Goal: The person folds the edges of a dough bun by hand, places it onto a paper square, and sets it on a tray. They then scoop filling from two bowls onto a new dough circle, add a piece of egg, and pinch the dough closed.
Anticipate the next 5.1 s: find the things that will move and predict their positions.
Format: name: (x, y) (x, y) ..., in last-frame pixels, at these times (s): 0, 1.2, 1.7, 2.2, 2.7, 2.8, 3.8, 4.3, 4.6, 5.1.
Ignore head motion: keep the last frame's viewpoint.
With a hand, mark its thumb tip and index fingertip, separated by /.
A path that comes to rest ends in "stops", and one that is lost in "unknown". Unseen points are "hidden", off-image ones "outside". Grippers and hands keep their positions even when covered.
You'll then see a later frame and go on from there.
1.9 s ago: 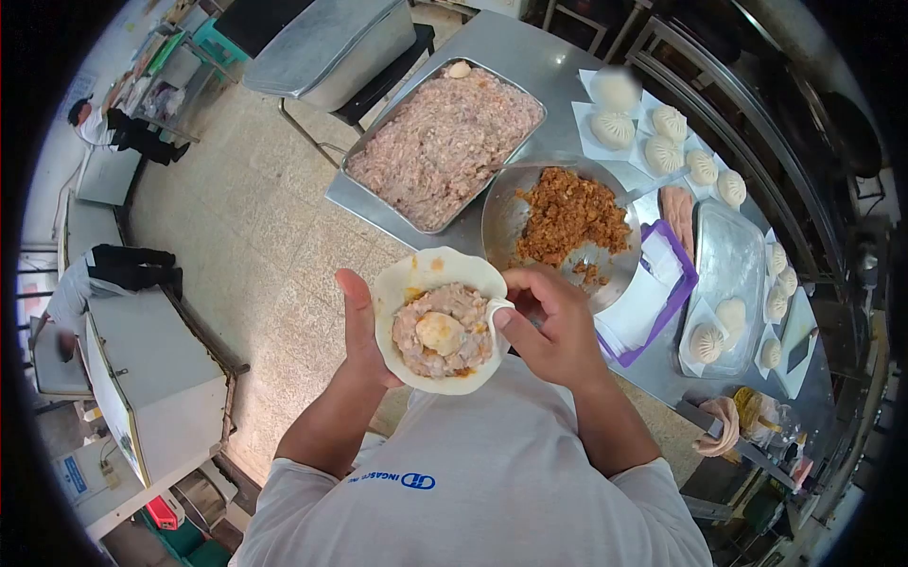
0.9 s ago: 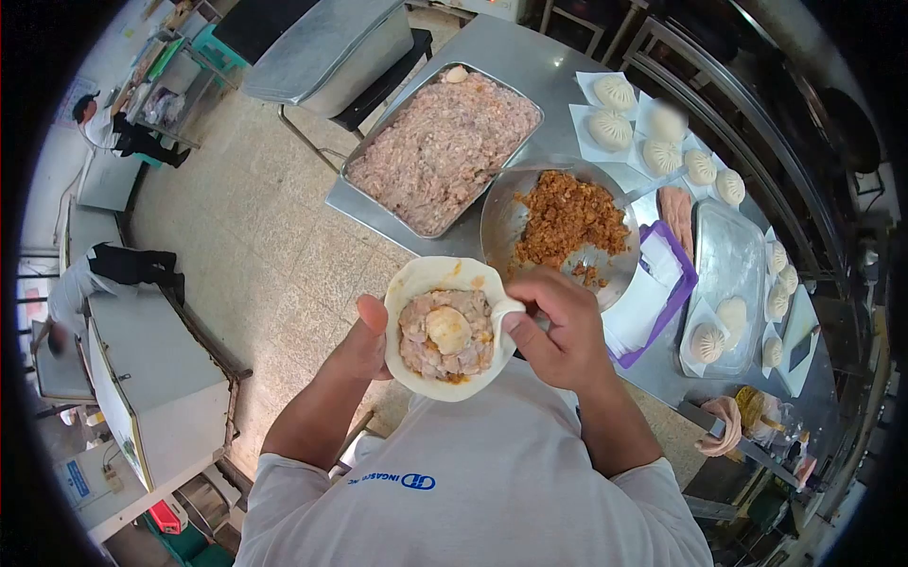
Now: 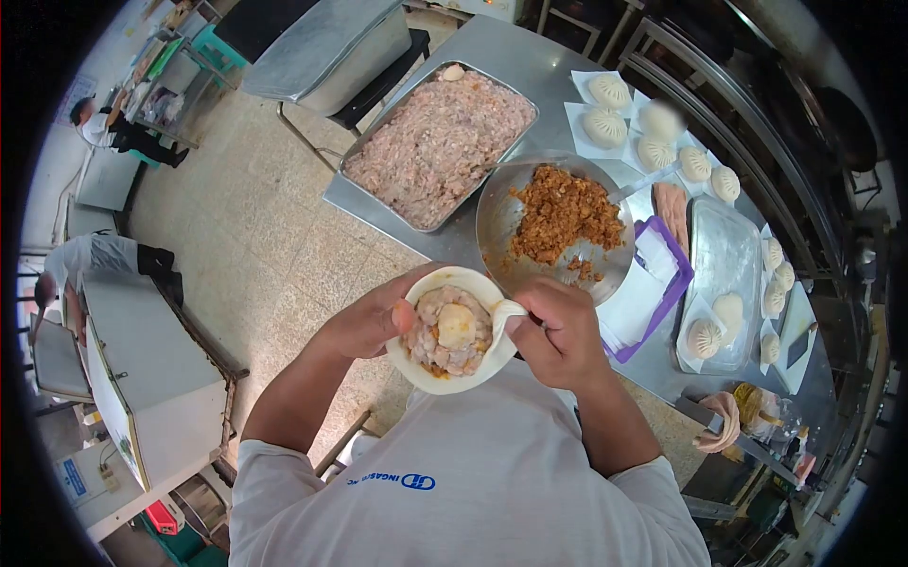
filled pleated dough bun: (451, 330) (462, 325) (468, 316) (471, 312) (476, 314) (475, 312) (461, 323) (460, 318) (456, 307) (463, 294)
left hand: (401, 311)/(469, 274) (478, 332)/(489, 292) (468, 326)/(483, 276) (477, 318)/(496, 273) (486, 311)/(501, 276) (486, 308)/(501, 276) (400, 257)/(487, 277) (396, 256)/(481, 271) (388, 243)/(480, 263) (390, 241)/(480, 258)
right hand: (510, 317)/(515, 312) (507, 315)/(505, 296) (509, 311)/(513, 306) (519, 296)/(521, 283) (513, 313)/(512, 300) (513, 307)/(513, 294) (504, 315)/(504, 305) (492, 307)/(499, 302) (499, 297)/(504, 293) (503, 293)/(507, 286)

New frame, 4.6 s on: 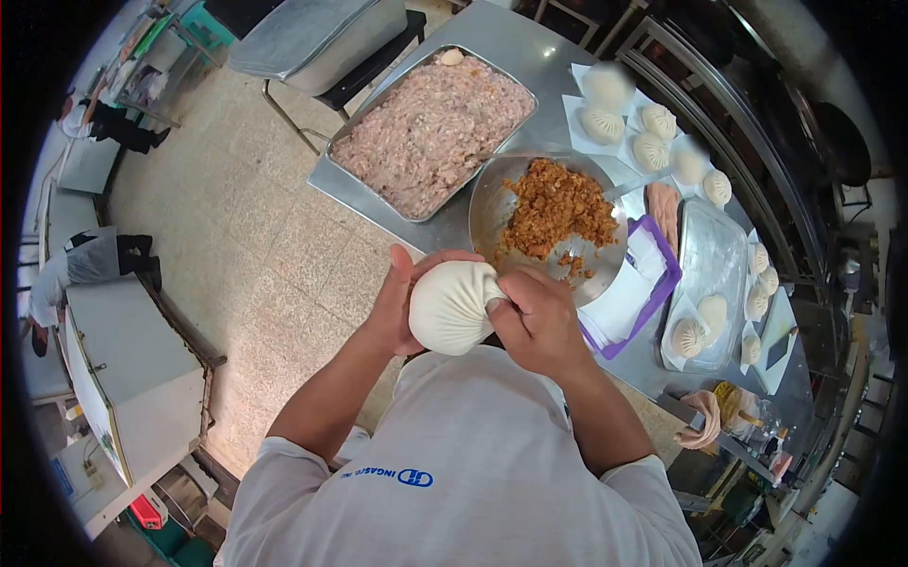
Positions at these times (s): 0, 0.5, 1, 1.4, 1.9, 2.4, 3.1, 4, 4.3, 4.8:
filled pleated dough bun: (454, 306) (461, 294) (457, 290) (451, 292) (442, 293) (426, 305) (447, 305) (586, 323) (563, 326) (591, 306)
left hand: (384, 237)/(478, 260) (386, 235)/(478, 254) (382, 226)/(472, 238) (377, 230)/(468, 245) (371, 230)/(461, 244) (368, 232)/(463, 261) (403, 223)/(489, 266) (538, 246)/(604, 280) (518, 243)/(591, 287) (541, 218)/(620, 256)
right hand: (498, 298)/(504, 293) (503, 294)/(507, 287) (506, 291)/(512, 284) (497, 302)/(502, 294) (484, 323)/(485, 297) (465, 329)/(467, 314) (476, 340)/(477, 331) (613, 353)/(620, 334) (586, 364)/(593, 341) (664, 334)/(639, 269)

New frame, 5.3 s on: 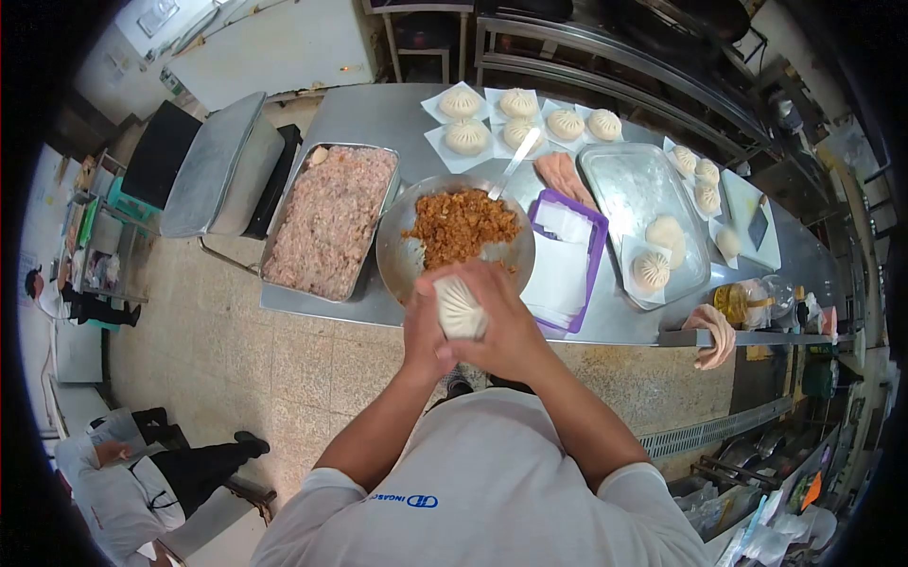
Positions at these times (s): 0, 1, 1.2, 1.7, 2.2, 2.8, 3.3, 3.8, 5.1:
filled pleated dough bun: (458, 308) (663, 287) (658, 283) (654, 281) (650, 238) (633, 212) (616, 198) (513, 166) (513, 165)
white paper square: hidden (561, 244) (555, 247) (582, 230) (627, 230) (625, 211) (608, 196) (511, 172) (513, 174)
flat dough circle: (665, 240) (665, 240) (665, 240) (665, 240) (665, 240) (665, 240) (665, 240) (665, 240) (604, 258)
left hand: (404, 277)/(459, 264) (549, 258)/(553, 239) (546, 253)/(546, 239) (567, 214)/(569, 203) (627, 216)/(627, 207) (625, 193)/(632, 197) (600, 176)/(608, 177) (550, 222)/(539, 219) (558, 222)/(603, 208)
right hand: (452, 327)/(466, 269) (700, 275)/(663, 253) (695, 268)/(659, 249) (688, 270)/(661, 248) (653, 244)/(666, 206) (652, 213)/(651, 178) (620, 202)/(621, 167) (526, 166)/(518, 137) (662, 250)/(660, 247)

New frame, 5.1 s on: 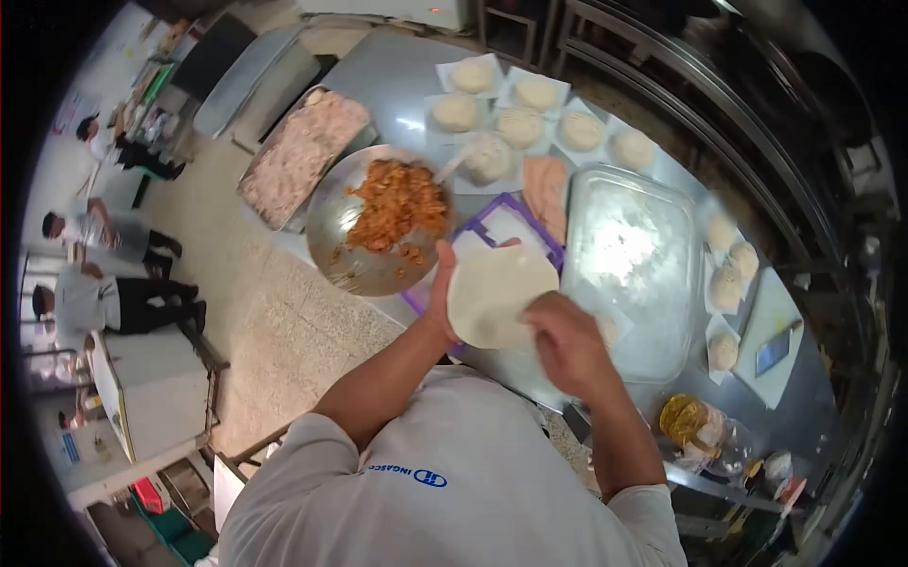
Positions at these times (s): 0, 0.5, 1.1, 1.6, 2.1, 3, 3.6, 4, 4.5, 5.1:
flat dough circle: (501, 296) (299, 281) (251, 290) (274, 294) (316, 302) (317, 285) (286, 275) (281, 273) (297, 290) (327, 300)
metal filling spatula: hidden hidden hidden (342, 144) (393, 227) (339, 275) (279, 291) (305, 272) (382, 251) (360, 300)
left hand: (436, 235)/(522, 239) (233, 279)/(282, 248) (201, 294)/(230, 262) (221, 283)/(259, 261) (266, 266)/(311, 269) (268, 256)/(306, 250) (236, 256)/(271, 244) (232, 259)/(272, 244) (251, 269)/(289, 256) (280, 267)/(324, 267)
right hand: (542, 324)/(532, 320) (358, 317)/(348, 315) (321, 175)/(327, 171) (356, 132)/(361, 133) (404, 251)/(404, 233) (359, 295)/(350, 277) (303, 306)/(291, 292) (328, 288)/(316, 270) (393, 277)/(394, 258) (386, 317)/(376, 297)

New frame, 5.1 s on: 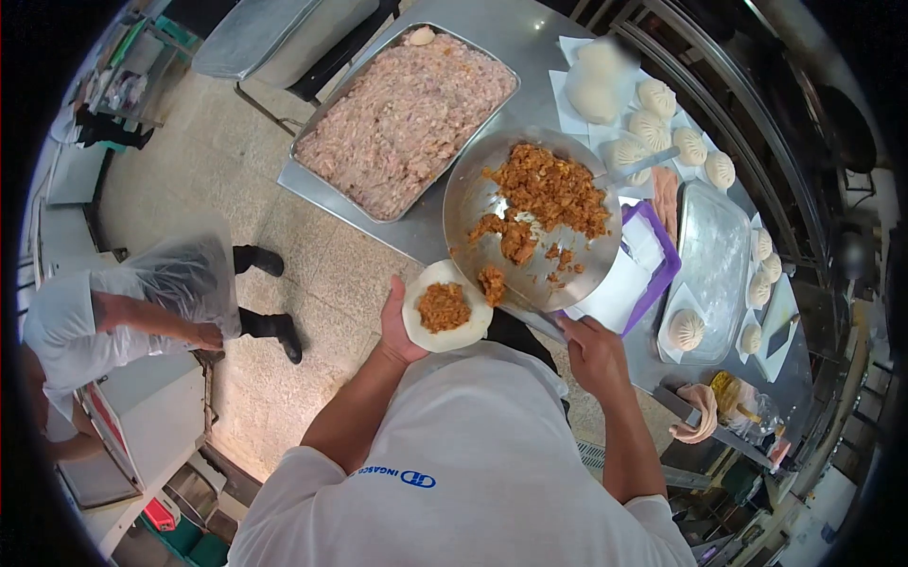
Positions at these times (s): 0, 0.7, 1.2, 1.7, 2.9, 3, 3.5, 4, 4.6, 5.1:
flat dough circle: (447, 306) (420, 265) (402, 283) (433, 301) (395, 282) (407, 284) (413, 281) (386, 272) (446, 252) (410, 275)
metal filling spatula: (533, 318) (470, 294) (551, 282) (478, 317) (553, 270) (536, 279) (457, 302) (453, 297) (520, 276) (480, 262)
left hand: (391, 271)/(454, 269) (342, 253)/(411, 219) (337, 263)/(400, 242) (373, 275)/(436, 260) (326, 276)/(395, 244) (358, 273)/(407, 253) (382, 275)/(416, 250) (326, 276)/(389, 230) (408, 237)/(455, 211) (373, 267)/(416, 234)
right hand: (572, 336)/(560, 316) (529, 329)/(513, 309) (592, 308)/(582, 292) (531, 347)/(515, 329) (564, 299)/(555, 273) (554, 300)/(544, 277) (518, 327)/(499, 312) (534, 316)/(516, 298) (583, 309)/(572, 287) (555, 283)/(539, 265)

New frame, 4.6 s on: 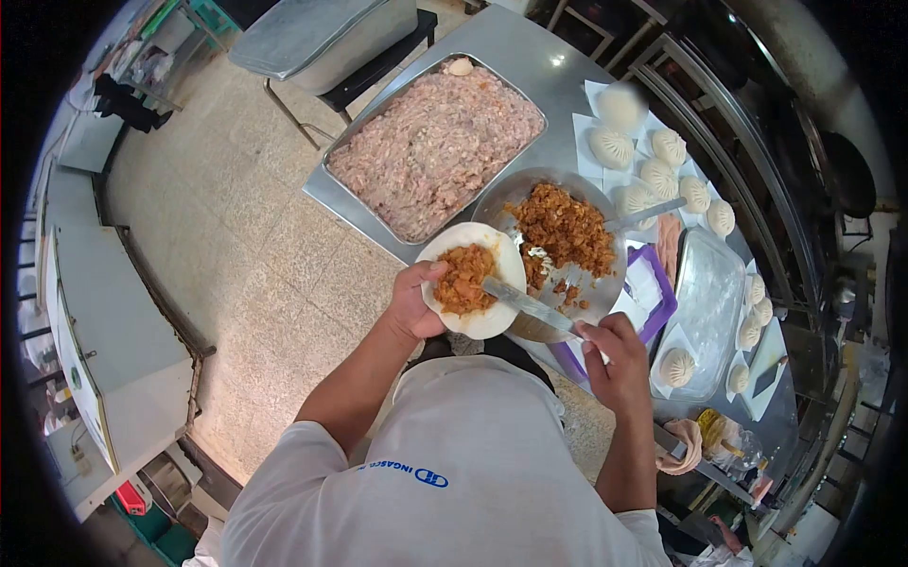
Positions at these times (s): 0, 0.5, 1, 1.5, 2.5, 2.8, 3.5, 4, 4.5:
flat dough circle: (471, 279) (435, 297) (367, 298) (361, 297) (372, 277) (374, 275) (380, 282) (356, 302) (372, 296)
metal filling spatula: (536, 308) (503, 292) (558, 133) (498, 170) (434, 235) (417, 283) (415, 289) (498, 160) (464, 205)
left hand: (439, 262)/(481, 242) (402, 286)/(444, 259) (320, 296)/(361, 263) (321, 284)/(357, 261) (338, 268)/(368, 241) (343, 270)/(374, 239) (343, 281)/(376, 249) (295, 318)/(343, 266) (344, 299)/(374, 265)
right hand: (589, 342)/(582, 321) (568, 316)/(557, 299) (596, 153)/(587, 141) (530, 192)/(520, 173) (490, 245)/(467, 235) (479, 292)/(462, 284) (494, 277)/(466, 272) (555, 166)/(542, 160) (503, 197)/(498, 196)

